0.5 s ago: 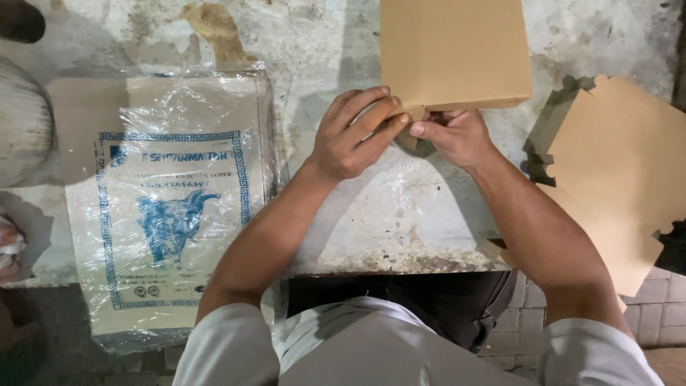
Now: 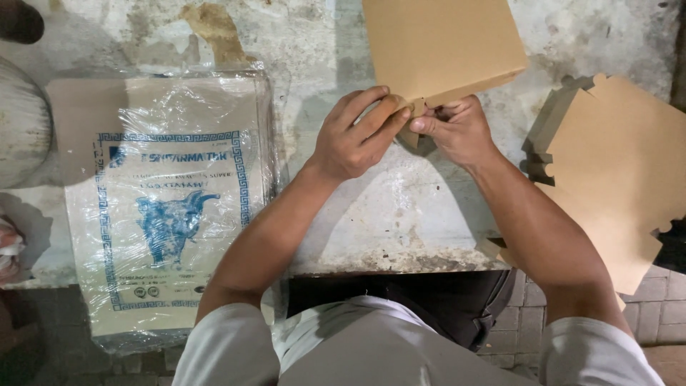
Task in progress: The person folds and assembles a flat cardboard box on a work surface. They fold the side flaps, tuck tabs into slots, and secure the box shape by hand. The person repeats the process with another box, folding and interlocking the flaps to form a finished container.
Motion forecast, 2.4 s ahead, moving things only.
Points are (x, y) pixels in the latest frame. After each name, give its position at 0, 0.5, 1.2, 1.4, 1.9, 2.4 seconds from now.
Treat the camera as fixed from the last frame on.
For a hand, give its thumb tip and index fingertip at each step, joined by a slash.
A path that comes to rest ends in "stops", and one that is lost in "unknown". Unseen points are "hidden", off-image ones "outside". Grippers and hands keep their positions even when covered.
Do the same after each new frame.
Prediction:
partly folded brown cardboard box: (443, 51) (446, 54) (460, 53) (456, 58) (470, 49) (456, 57)
left hand: (401, 115)/(407, 113) (399, 119)/(408, 114) (397, 118)/(409, 107) (388, 107)/(397, 89) (408, 127)/(401, 98) (382, 116)/(394, 109)
right hand: (409, 123)/(412, 111) (408, 130)/(413, 114) (417, 125)/(424, 115) (406, 137)/(408, 118) (454, 95)/(454, 73) (429, 112)/(425, 98)

